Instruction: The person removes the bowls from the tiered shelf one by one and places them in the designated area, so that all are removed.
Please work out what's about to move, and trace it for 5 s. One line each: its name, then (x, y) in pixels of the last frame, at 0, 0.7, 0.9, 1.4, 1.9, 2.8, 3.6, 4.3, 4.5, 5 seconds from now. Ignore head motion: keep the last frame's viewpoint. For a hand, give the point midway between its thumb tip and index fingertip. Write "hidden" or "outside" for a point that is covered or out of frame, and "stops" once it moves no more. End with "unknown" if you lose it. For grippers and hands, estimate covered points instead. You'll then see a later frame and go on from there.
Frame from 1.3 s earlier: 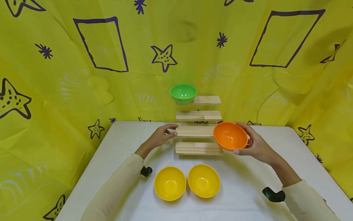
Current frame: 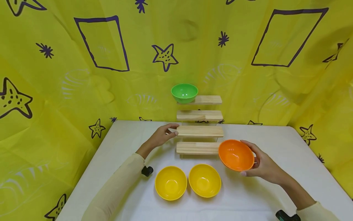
orange plastic bowl: (236, 155) (237, 167) (236, 169) (237, 175) (236, 178) stops
right hand: (243, 157) (244, 168) (244, 170) (244, 176) (245, 178) (246, 180) (259, 170) (244, 141) (236, 130) (218, 109)

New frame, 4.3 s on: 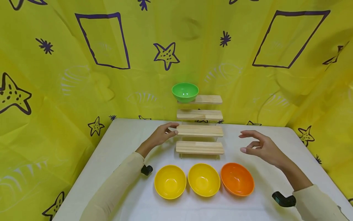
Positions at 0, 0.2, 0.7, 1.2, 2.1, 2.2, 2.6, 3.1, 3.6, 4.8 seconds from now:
right hand: (244, 142) (236, 130) (219, 109) (209, 96) (197, 92) (195, 93) (193, 92) (187, 92) (190, 90) (198, 94)

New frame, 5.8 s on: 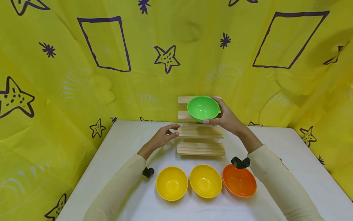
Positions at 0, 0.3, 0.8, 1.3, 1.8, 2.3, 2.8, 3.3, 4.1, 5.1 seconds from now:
green plastic bowl: (203, 109) (208, 112) (217, 120) (226, 128) (235, 134) (242, 140) (252, 149) (262, 156) (270, 171) (274, 180)
right hand: (210, 109) (216, 111) (225, 121) (234, 128) (242, 134) (249, 141) (261, 150) (270, 158) (278, 172) (282, 179)

